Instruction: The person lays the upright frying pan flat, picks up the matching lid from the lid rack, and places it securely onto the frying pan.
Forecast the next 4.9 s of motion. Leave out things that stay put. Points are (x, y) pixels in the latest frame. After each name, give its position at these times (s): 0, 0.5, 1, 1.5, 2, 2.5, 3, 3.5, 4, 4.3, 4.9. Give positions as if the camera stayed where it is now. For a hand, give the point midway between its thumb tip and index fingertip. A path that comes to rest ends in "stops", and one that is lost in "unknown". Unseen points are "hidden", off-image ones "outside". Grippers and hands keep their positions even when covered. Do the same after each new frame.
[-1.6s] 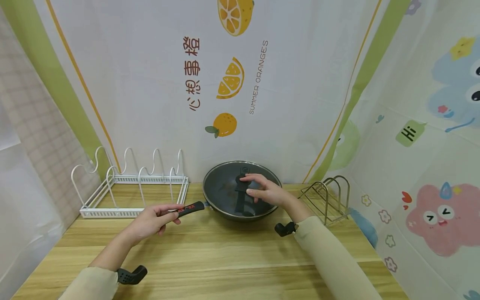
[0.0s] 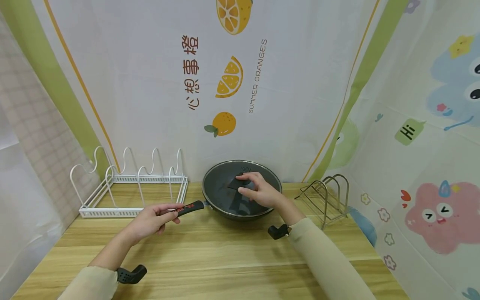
right hand: (234, 184) (233, 184) (231, 184) (231, 184) (229, 184) (227, 183) (226, 182) (224, 182) (222, 180) stops

